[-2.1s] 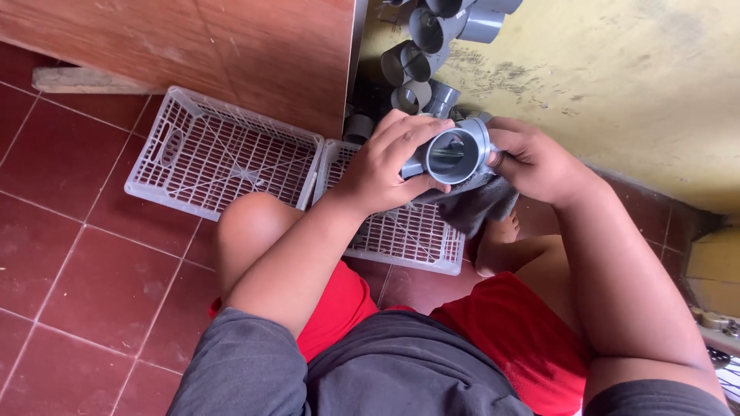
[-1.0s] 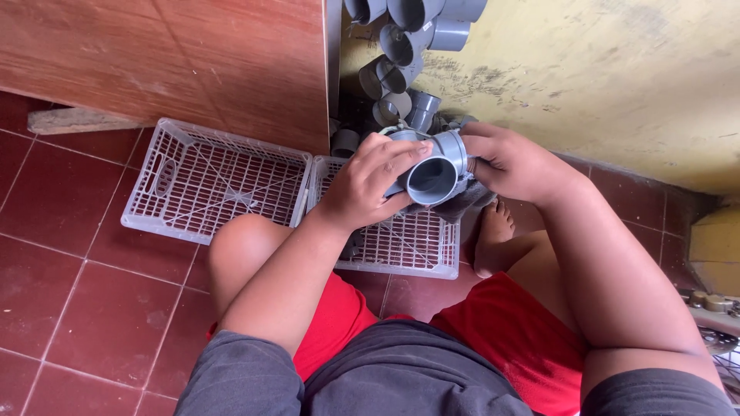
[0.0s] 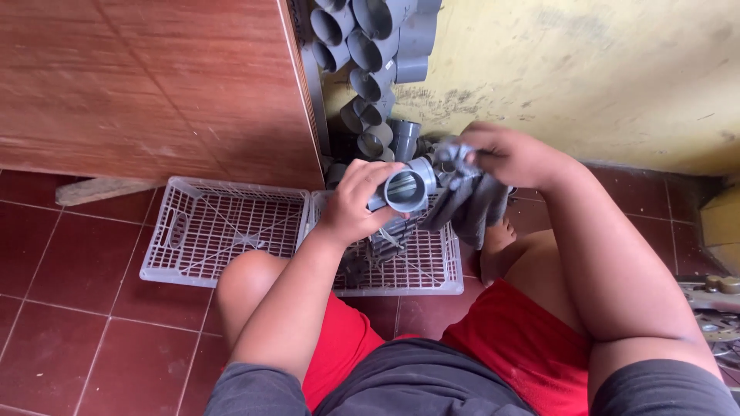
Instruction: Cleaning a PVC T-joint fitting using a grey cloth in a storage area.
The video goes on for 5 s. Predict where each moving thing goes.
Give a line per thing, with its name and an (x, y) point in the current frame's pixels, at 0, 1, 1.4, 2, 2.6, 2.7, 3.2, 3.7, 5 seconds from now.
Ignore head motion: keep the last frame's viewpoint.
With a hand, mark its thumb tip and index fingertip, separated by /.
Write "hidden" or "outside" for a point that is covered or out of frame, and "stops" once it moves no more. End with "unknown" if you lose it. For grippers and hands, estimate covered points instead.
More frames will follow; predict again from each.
strung bundle of grey PVC T-joints: (402, 190) (403, 190) (398, 219) (383, 235) (374, 225) (372, 221) (372, 228) (381, 233) (378, 232)
grey cloth: (468, 194) (412, 261) (450, 270) (414, 212) (424, 245) (421, 229) (410, 229) (398, 209) (399, 209)
left hand: (414, 211)/(401, 164) (395, 202)/(403, 178) (370, 198)/(353, 166) (393, 242)/(371, 213) (389, 244)/(363, 213) (384, 239)/(361, 210) (385, 242)/(363, 214) (389, 228)/(367, 218) (375, 210)/(363, 220)
right hand: (465, 159)/(450, 150) (398, 210)/(409, 198) (420, 222)/(415, 208) (411, 234)/(411, 223) (403, 197)/(403, 208) (414, 176)/(411, 188) (387, 224)/(388, 230) (392, 221)/(390, 204) (397, 231)/(393, 223)

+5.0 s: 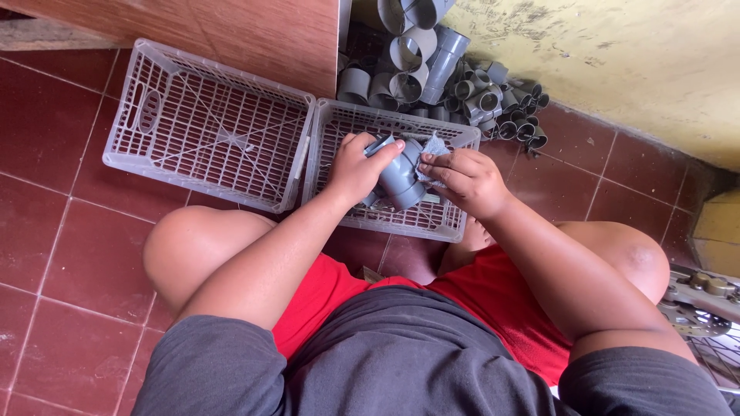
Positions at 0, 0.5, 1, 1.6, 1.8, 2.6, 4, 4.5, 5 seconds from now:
strung bundle of grey PVC T-joints: (398, 173) (399, 176) (399, 173) (393, 179) (394, 180) (404, 173) (378, 178) (386, 181) (414, 157)
grey cloth: (434, 156) (437, 161) (450, 172) (425, 163) (423, 160) (424, 148) (398, 137) (418, 141) (445, 176)
left hand: (401, 148)/(381, 154) (403, 152)/(382, 156) (398, 148)/(380, 149) (397, 153)/(377, 151) (400, 157)/(378, 152) (414, 183)/(388, 160) (382, 144)/(379, 149) (397, 134)/(395, 132) (427, 200)/(415, 110)
right hand: (426, 182)/(421, 170) (432, 190)/(427, 176) (451, 148)/(461, 129) (429, 170)/(424, 143) (423, 170)/(429, 159) (422, 156)/(425, 172) (405, 193)/(411, 175) (414, 196)/(415, 186) (437, 171)/(453, 157)

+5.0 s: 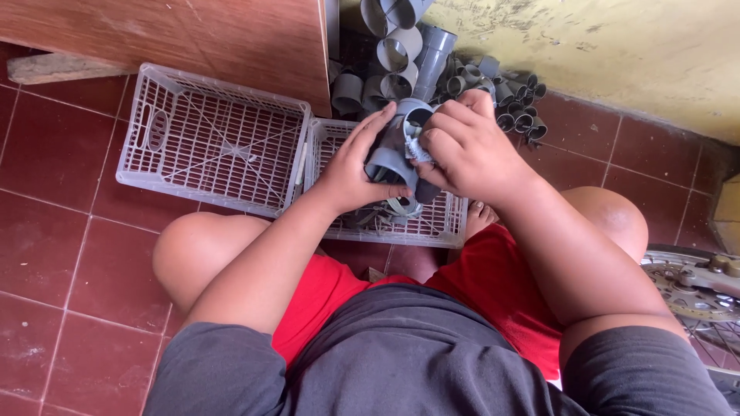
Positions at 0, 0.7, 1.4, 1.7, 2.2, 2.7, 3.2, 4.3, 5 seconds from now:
strung bundle of grey PVC T-joints: (397, 153) (391, 160) (390, 176) (388, 177) (391, 168) (404, 158) (409, 146) (395, 138) (373, 129)
grey cloth: (423, 168) (433, 180) (430, 157) (417, 141) (433, 158) (441, 179) (484, 129) (474, 137) (419, 128)
left hand: (413, 194)/(394, 107) (396, 175)/(386, 125) (373, 158)/(392, 142) (384, 159)/(404, 132) (386, 161)/(391, 138) (415, 176)/(391, 140) (417, 169)/(390, 130) (404, 159)/(380, 123) (359, 108)/(347, 109)
right hand: (413, 163)/(431, 149) (423, 176)/(432, 154) (431, 178)/(425, 159) (419, 155)/(418, 155) (430, 172)/(434, 159) (423, 147)/(438, 148) (540, 48)/(536, 76) (531, 52)/(531, 54) (411, 142)/(405, 121)

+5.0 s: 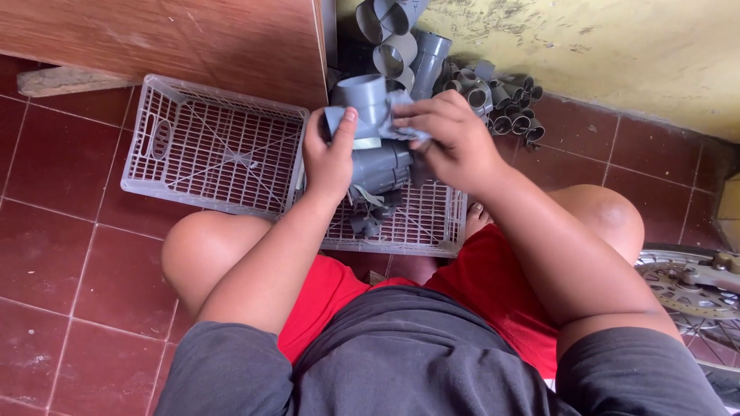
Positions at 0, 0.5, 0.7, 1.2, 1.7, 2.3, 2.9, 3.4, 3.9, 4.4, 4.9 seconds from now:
strung bundle of grey PVC T-joints: (368, 133) (357, 123) (388, 166) (418, 187) (423, 142) (412, 140) (426, 109) (400, 151) (403, 138) (380, 151) (373, 171)
grey cloth: (410, 129) (420, 165) (440, 144) (445, 139) (479, 149) (463, 172) (471, 150) (452, 172) (441, 182) (400, 209) (455, 181)
left hand: (353, 112)/(342, 113) (339, 136)/(317, 110) (393, 216)/(362, 168) (407, 231)/(411, 225) (418, 238)/(415, 232) (406, 209)/(394, 188) (402, 165)/(393, 148) (370, 132)/(356, 99) (389, 148)/(354, 107) (406, 182)/(372, 113) (398, 188)/(384, 139)
right hand: (402, 143)/(397, 123) (410, 124)/(405, 115) (435, 112)/(416, 112) (420, 154)/(420, 142) (455, 116)/(464, 107) (460, 134)/(445, 103) (477, 103)/(485, 85) (437, 143)/(446, 126) (438, 139)/(444, 128) (400, 177)/(404, 163) (444, 124)/(458, 111)

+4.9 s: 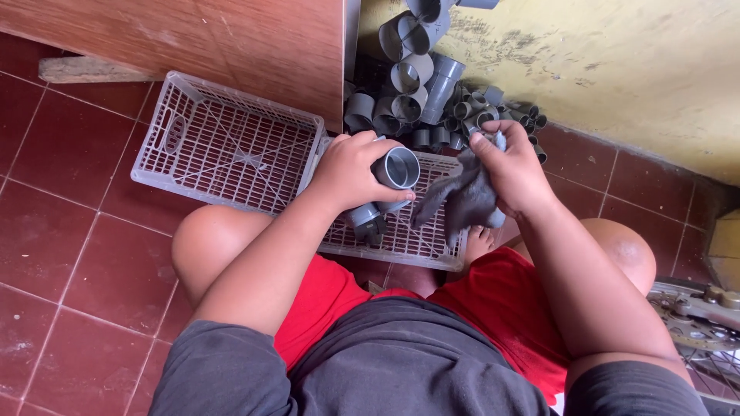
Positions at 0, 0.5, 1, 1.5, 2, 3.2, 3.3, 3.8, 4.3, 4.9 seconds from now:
strung bundle of grey PVC T-joints: (387, 179) (393, 179) (388, 199) (373, 171) (381, 135) (415, 162) (413, 163) (414, 166) (393, 167) (400, 155)
grey cloth: (466, 194) (468, 161) (490, 156) (537, 164) (513, 123) (513, 101) (507, 104) (513, 99) (424, 118) (463, 189)
left hand: (410, 197)/(400, 150) (408, 200)/(407, 152) (402, 191)/(383, 138) (404, 156)/(380, 101) (369, 66)/(367, 62) (423, 99)/(410, 107) (418, 100)/(401, 114) (421, 209)/(435, 145) (427, 165)/(414, 121) (419, 175)/(418, 125)
right hand: (460, 139)/(472, 129) (495, 137)/(513, 97) (561, 103)/(566, 101) (587, 114)/(608, 105) (548, 59)/(569, 57) (527, 43)/(557, 40) (524, 47)/(549, 42) (527, 50)/(558, 46) (438, 122)/(423, 131) (434, 165)/(427, 152)

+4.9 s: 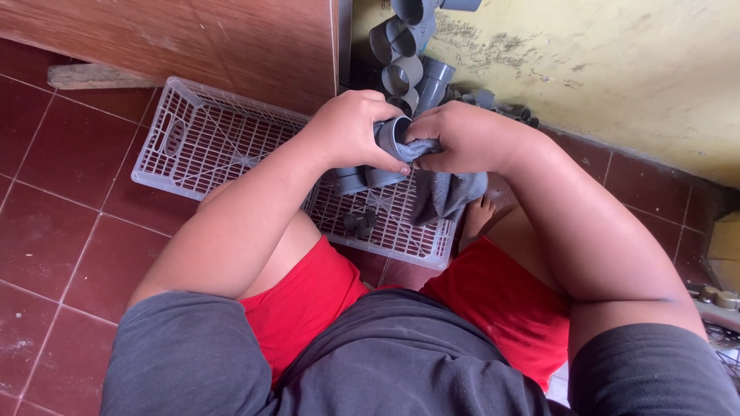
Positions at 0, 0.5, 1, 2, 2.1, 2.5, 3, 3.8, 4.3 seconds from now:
strung bundle of grey PVC T-joints: (384, 153) (382, 139) (386, 143) (393, 128) (392, 118) (388, 121) (404, 141) (387, 139) (390, 152)
grey cloth: (445, 185) (441, 107) (430, 181) (442, 181) (449, 182) (446, 123) (443, 183) (433, 134) (420, 178)
left hand: (403, 171)/(402, 123) (396, 162)/(400, 117) (401, 159)/(395, 117) (409, 148)/(400, 100) (411, 133)/(395, 84) (408, 144)/(394, 94) (420, 161)/(408, 106) (407, 160)/(395, 106) (407, 173)/(399, 119)
right hand: (417, 162)/(410, 149) (449, 88)/(443, 47) (405, 146)/(422, 139) (437, 138)/(413, 134) (452, 114)/(428, 102) (454, 89)/(455, 81) (426, 120)/(440, 131) (426, 129)/(423, 116) (419, 143)/(414, 138)

